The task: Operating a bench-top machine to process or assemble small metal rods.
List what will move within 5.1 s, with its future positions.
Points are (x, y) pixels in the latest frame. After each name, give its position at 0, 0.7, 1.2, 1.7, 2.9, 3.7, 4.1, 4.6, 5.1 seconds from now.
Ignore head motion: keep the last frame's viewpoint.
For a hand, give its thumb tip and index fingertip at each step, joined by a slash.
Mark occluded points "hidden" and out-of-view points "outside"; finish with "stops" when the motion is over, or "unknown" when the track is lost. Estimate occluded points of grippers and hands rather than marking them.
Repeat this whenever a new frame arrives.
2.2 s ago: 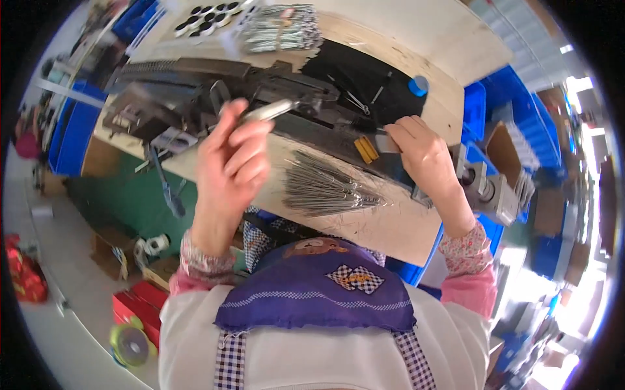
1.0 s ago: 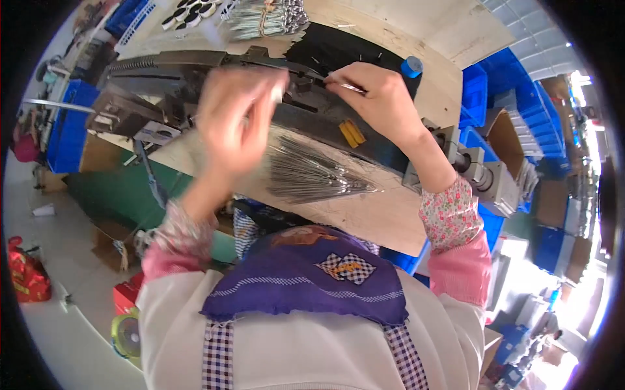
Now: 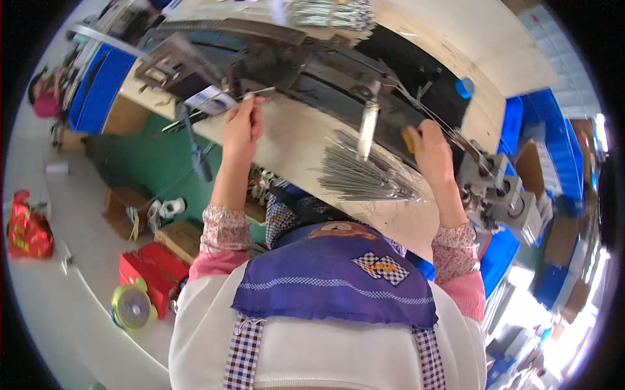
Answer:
yellow grooved block: (409, 139) (464, 107) (415, 105) (403, 98) (403, 91) (403, 129) stops
flat grey metal plate: (435, 94) (482, 101) (441, 87) (407, 110) hidden (413, 190) (491, 203) (482, 161) (424, 126)
silver clamp lever handle: (367, 130) (367, 130) (367, 130) (367, 130) (367, 130) (367, 130) (367, 130) (367, 130) (377, 97)
blue-grey hand lever: (197, 154) (197, 154) (197, 154) (197, 154) (197, 154) (168, 160) (160, 162) (200, 157) (200, 157)
thin U-shaped wire: hidden hidden hidden hidden hidden hidden (468, 187) (435, 143) (355, 71)
left hand: (253, 95)/(265, 104) (408, 102)/(413, 118) (405, 106)/(413, 124) (368, 81)/(415, 101) (371, 68)/(410, 95) (253, 158)/(229, 123) (173, 172)/(146, 166) (360, 159)/(359, 165) (355, 100)/(369, 110)
right hand: (414, 132)/(425, 131) (479, 111)/(475, 97) (429, 101)/(417, 93) (426, 125)/(413, 96) (423, 123)/(420, 90) (417, 191)/(415, 184) (470, 188)/(474, 183) (462, 147)/(460, 134) (438, 131)/(433, 118)

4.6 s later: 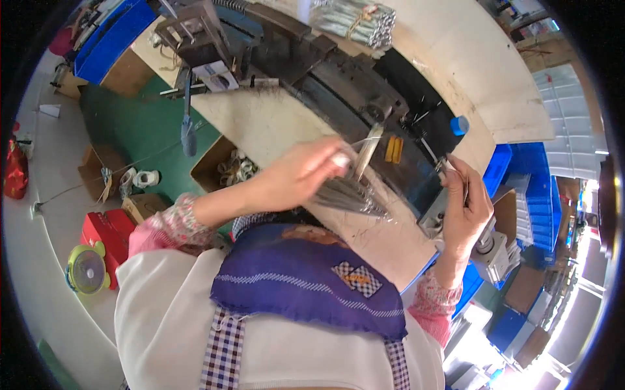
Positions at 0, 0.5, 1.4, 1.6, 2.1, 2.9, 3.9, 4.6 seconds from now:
yellow grooved block: (394, 149) (394, 149) (394, 149) (394, 149) (394, 149) (403, 216) (414, 130) (405, 123)
flat grey metal plate: (465, 190) (415, 148) (430, 130) (411, 117) (406, 113) (423, 217) (440, 117) (417, 124)
silver clamp lever handle: (368, 150) (381, 106) (326, 91) (319, 89) (354, 131) (368, 137) stops
thin U-shaped wire: (421, 162) (363, 75) (407, 105) (389, 101) (402, 116) (420, 139) stops
left hand: (347, 162)/(344, 170) (359, 102)/(370, 115) (394, 96)/(407, 88) (359, 131)/(365, 136) (370, 153)/(364, 154) (334, 115)/(337, 132) (405, 121)/(411, 143) (372, 100)/(408, 121)
right hand: (448, 173)/(449, 161) (427, 156)/(426, 142) (416, 121)/(419, 114) (400, 115)/(403, 108) (393, 117)/(396, 112) (410, 203)/(419, 203) (425, 126)/(416, 117) (427, 132)/(426, 122)

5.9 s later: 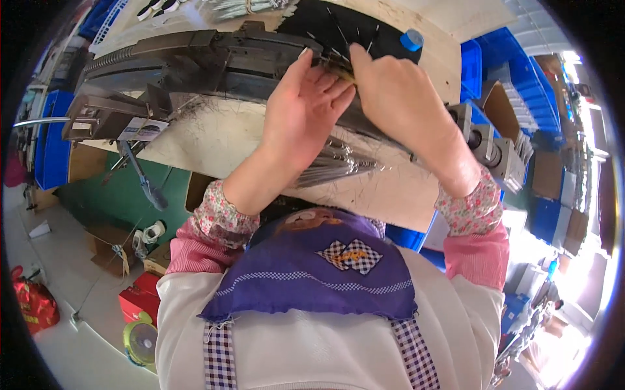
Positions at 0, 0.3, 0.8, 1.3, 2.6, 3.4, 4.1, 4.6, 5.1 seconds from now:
yellow grooved block: (339, 70) (353, 96) (335, 101) (335, 101) (335, 101) (335, 101) (352, 95) (445, 108) (349, 67)
flat grey metal plate: hidden (358, 160) (376, 152) (434, 120) (383, 97) (330, 64) (420, 86) (478, 112) (369, 51)
silver clamp lever handle: (300, 115) (300, 115) (300, 115) (300, 115) (300, 115) (278, 99) (303, 117) stops
blue-grey hand lever: (147, 187) (147, 187) (119, 195) (144, 194) stops
thin U-shaped wire: hidden hidden (374, 163) (369, 137) hidden hidden (367, 77) stops
left hand: (305, 54)/(340, 62) (348, 90)/(356, 91) (131, 200)/(100, 197) (333, 182)/(315, 130) (366, 99)/(365, 98) (274, 82)/(305, 91) (178, 113)/(194, 113) (372, 82)/(375, 100) (347, 70)/(357, 89)
right hand: (370, 85)/(360, 57) (366, 157)/(363, 149) (381, 153)/(372, 144) (407, 117)/(402, 113) (385, 93)/(384, 85) (335, 64)/(328, 59) (363, 97)/(374, 94) (457, 100)/(455, 87) (365, 67)/(354, 58)

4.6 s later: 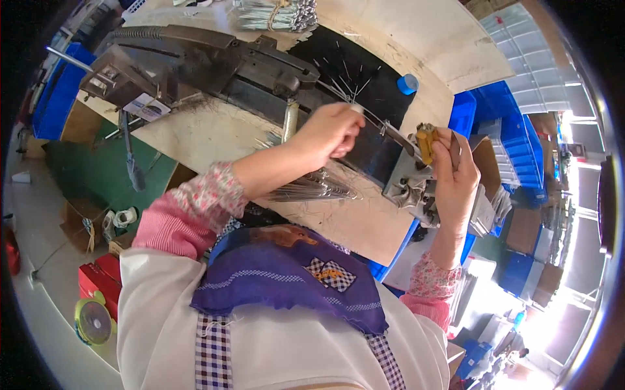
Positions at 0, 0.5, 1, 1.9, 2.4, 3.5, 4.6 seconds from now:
yellow grooved block: (425, 144) (346, 96) (340, 96) (339, 93) (341, 95) (323, 132) hidden
flat grey metal plate: (455, 151) (366, 84) (393, 77) (346, 85) (382, 74) (307, 174) hidden
left hand: (363, 113)/(362, 129) (343, 97)/(348, 116) (302, 69)/(352, 89) (296, 74)/(349, 87) (294, 78)/(342, 92) (234, 179)/(243, 138) (301, 145)/(304, 160)
right hand: (437, 138)/(437, 127) (360, 98)/(351, 89) (389, 91)/(392, 68) (366, 93)/(359, 82) (376, 90)/(372, 75) (311, 176)/(306, 167) (389, 127)/(387, 116)

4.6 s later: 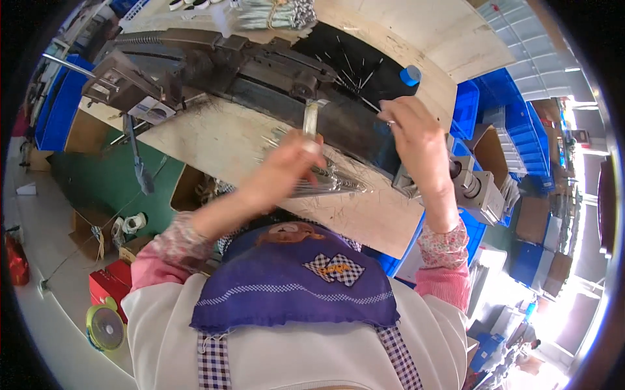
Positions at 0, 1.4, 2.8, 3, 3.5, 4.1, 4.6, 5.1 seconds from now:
yellow grooved block: hidden hidden (308, 142) (319, 138) (358, 141) (354, 188) (350, 93) (343, 91)
flat grey metal plate: hidden hidden (310, 156) (323, 142) (339, 160) (361, 186) (376, 87) (392, 62)
blue-grey hand lever: (141, 171) (141, 171) (139, 144) (150, 146) (152, 158) stops
thin U-shaped wire: hidden (379, 127) (366, 101) stops
left hand: (309, 138)/(312, 153) (364, 134)/(363, 136) (155, 148)/(135, 140) (152, 162)/(148, 152) (206, 99)/(218, 105) (350, 95)/(355, 108) (346, 94)/(353, 109) (311, 72)/(360, 94)
right hand: (394, 119)/(392, 108) (399, 81)/(401, 84) (318, 146)/(314, 134) (334, 138)/(332, 132) (363, 140)/(367, 135) (372, 175)/(372, 168) (362, 93)/(353, 88) (385, 79)/(379, 62)

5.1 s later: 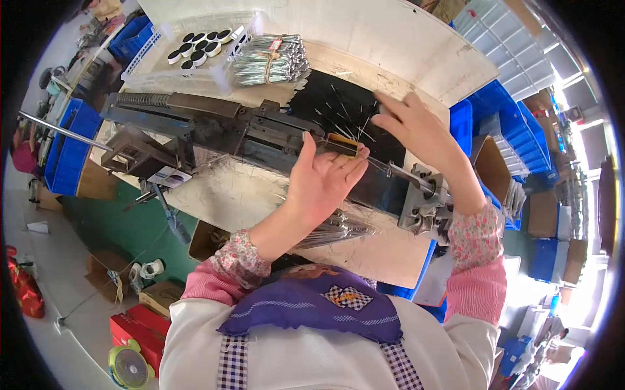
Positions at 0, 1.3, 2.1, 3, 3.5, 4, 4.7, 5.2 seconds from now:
yellow grooved block: (342, 144) (337, 143) (333, 179) stops
flat grey metal plate: (385, 109) (346, 138) (344, 234) (402, 225) (373, 169) (371, 113) (340, 141) (334, 154)
silver clamp lever handle: (305, 185) (305, 185) (305, 185) (305, 185) (316, 162) (250, 160) (250, 160) (302, 183)
thin U-shaped wire: hidden hidden hidden (348, 231) (315, 138) (386, 187) hidden hidden
left hand: (310, 133)/(358, 146) (295, 135)/(343, 141) (311, 219)/(320, 190) (329, 252)/(328, 241) (326, 188)/(338, 208) (369, 196)/(364, 199) (269, 166)/(298, 188) (280, 180)/(280, 184)
right hand: (380, 129)/(373, 111) (364, 148)/(365, 135) (351, 233)/(351, 226) (374, 212)/(375, 204) (382, 172)/(374, 158) (375, 126)/(378, 123) (331, 142)/(334, 134) (342, 160)/(336, 152)

